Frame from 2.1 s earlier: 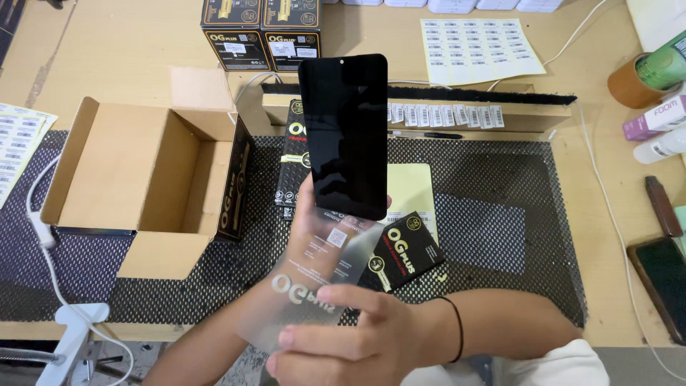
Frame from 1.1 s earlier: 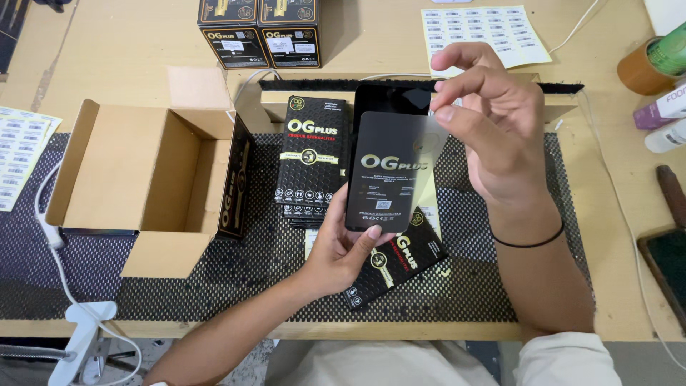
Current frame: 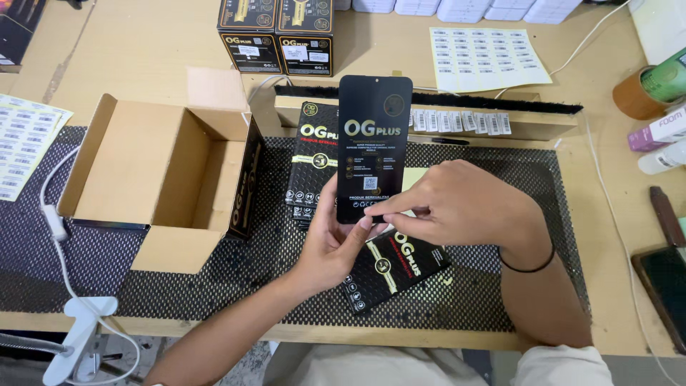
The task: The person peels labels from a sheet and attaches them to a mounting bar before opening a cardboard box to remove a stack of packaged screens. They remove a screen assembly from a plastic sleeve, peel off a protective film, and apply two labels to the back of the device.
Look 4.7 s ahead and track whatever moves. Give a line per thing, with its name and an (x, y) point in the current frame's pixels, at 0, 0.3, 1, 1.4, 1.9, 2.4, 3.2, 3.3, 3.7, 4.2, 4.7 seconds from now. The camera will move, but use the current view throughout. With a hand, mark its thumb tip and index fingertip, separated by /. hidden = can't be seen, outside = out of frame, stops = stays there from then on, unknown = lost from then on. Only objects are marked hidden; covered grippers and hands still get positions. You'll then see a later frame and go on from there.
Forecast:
phone screen assembly with gold back: (372, 150) (377, 154) (394, 167) (395, 168) (418, 190) (413, 190) (368, 125) (368, 123) (364, 115) (368, 116) (362, 115)
clear OG Plus protective film: (372, 150) (377, 154) (394, 167) (395, 168) (418, 190) hidden hidden hidden hidden hidden hidden
left hand: (369, 222)/(349, 167) (372, 224)/(360, 174) (380, 232)/(372, 182) (378, 232)/(372, 180) (374, 241)/(386, 197) (373, 228)/(385, 206) (364, 220)/(369, 212) (360, 219)/(365, 211) (351, 216)/(363, 228) (350, 217)/(361, 208) (362, 217)/(356, 208)
right hand: (390, 216)/(366, 220) (403, 178)/(380, 175) (442, 126)/(422, 115) (464, 137)/(426, 108) (462, 161)/(468, 148) (412, 167)/(421, 146) (384, 149)/(375, 157) (375, 157)/(367, 151) (371, 168)/(367, 140) (371, 173)/(368, 144) (365, 172)/(365, 146)

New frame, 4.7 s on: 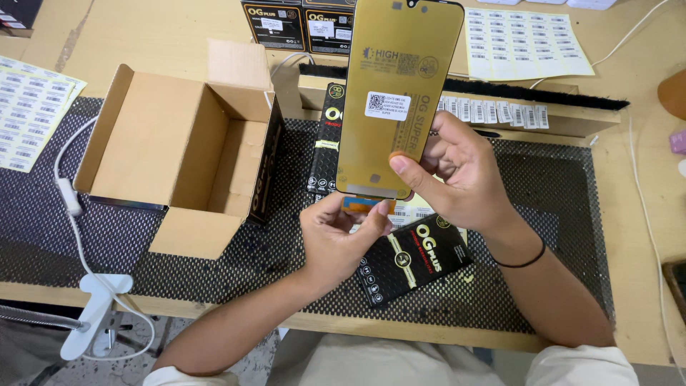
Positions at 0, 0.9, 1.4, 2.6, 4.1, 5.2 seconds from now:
phone screen assembly with gold back: (397, 99) (414, 98) (418, 102) (387, 127) (381, 156) (375, 149)
small white barcode label: (432, 102) (432, 102) (432, 102) (432, 102) (432, 102) (445, 109)
left hand: (387, 208)/(381, 198) (371, 210)/(394, 221) (375, 218)/(398, 224) (394, 217)/(392, 214) (378, 203)/(363, 157) (390, 208)/(351, 144)
right hand: (397, 161)/(398, 132) (417, 157)/(414, 121) (421, 163)/(423, 127) (403, 175)/(388, 133) (455, 137)/(459, 102) (434, 104)/(435, 105)

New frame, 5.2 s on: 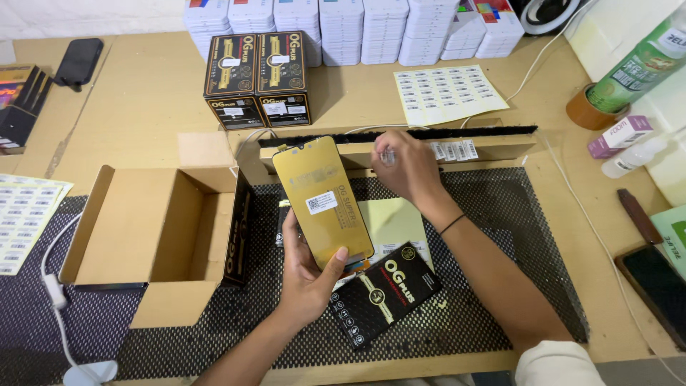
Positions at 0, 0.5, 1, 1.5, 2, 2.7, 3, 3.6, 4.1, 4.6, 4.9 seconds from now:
phone screen assembly with gold back: (324, 203) (327, 203) (315, 190) (307, 209) (309, 215) (324, 215) (324, 213) (308, 218) (315, 219) (313, 218) (320, 217)
small white barcode label: (388, 158) (372, 189) (358, 201) (357, 225) (345, 239) (321, 237) (321, 232) (316, 230) (323, 232) (317, 233) (324, 231)
left hand: (344, 251)/(304, 202) (339, 248)/(300, 197) (325, 230)/(285, 184) (335, 235)/(302, 200) (303, 216)/(303, 207) (297, 224)/(313, 207) (299, 227)/(312, 208) (276, 225)/(297, 202) (282, 226)/(298, 204) (280, 223)/(301, 201) (290, 229)/(299, 209)
right hand: (377, 155)/(379, 156) (358, 221)/(366, 200) (362, 210)/(349, 193) (361, 216)/(346, 199) (349, 235)/(335, 213) (330, 234)/(332, 218) (330, 233)/(328, 216) (323, 223)/(341, 182) (311, 246)/(316, 212) (322, 226)/(324, 224) (313, 231)/(319, 221)

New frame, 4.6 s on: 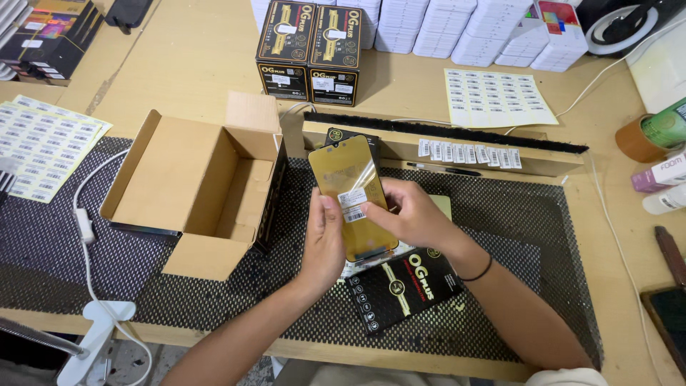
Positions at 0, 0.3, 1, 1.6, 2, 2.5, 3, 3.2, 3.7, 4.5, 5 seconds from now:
phone screen assembly with gold back: (354, 198) (360, 198) (352, 195) (333, 178) (336, 179) (349, 175) (350, 170) (350, 172) (352, 175) (406, 222) (397, 211)
small white barcode label: (356, 213) (362, 213) (356, 208) (342, 193) (345, 195) (358, 193) (356, 188) (357, 190) (358, 193) (397, 239) (391, 228)
left hand: (324, 197)/(345, 179) (330, 205)/(337, 188) (314, 193)/(346, 182) (328, 197)/(305, 163) (327, 200)/(297, 165) (376, 225)/(310, 156) (375, 220)/(313, 152) (373, 218)/(313, 152) (372, 219)/(315, 153) (395, 276)/(389, 183) (394, 256)/(378, 176)
right hand: (360, 207)/(362, 206) (353, 211)/(358, 203) (359, 216)/(355, 196) (402, 237)/(369, 174) (379, 228)/(364, 158) (386, 223)/(366, 174) (385, 218)/(366, 176) (381, 219)/(368, 179) (381, 216)/(369, 182) (404, 215)/(386, 150) (419, 218)/(404, 136)

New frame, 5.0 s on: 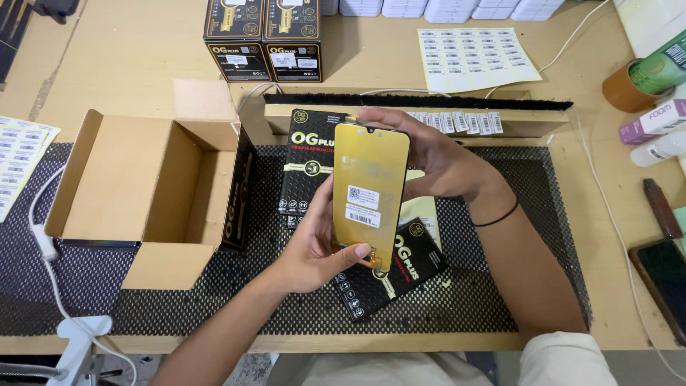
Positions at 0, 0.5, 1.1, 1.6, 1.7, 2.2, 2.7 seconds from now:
phone screen assembly with gold back: (368, 196) (377, 207) (378, 208) (371, 177) (370, 178) (359, 178) (386, 207)
clear OG Plus protective film: hidden hidden hidden (371, 177) (370, 178) (359, 178) (386, 207)
left hand: (368, 246)/(344, 161) (369, 259)/(360, 171) (366, 261)/(380, 186) (332, 196)/(357, 214) (352, 208)/(359, 213) (342, 207)/(340, 204) (369, 227)/(363, 226)
right hand: (392, 201)/(368, 112) (387, 206)/(352, 136) (384, 187)/(393, 151) (382, 161)/(404, 129) (382, 159)/(403, 129) (370, 166)/(363, 173) (403, 199)/(384, 214)

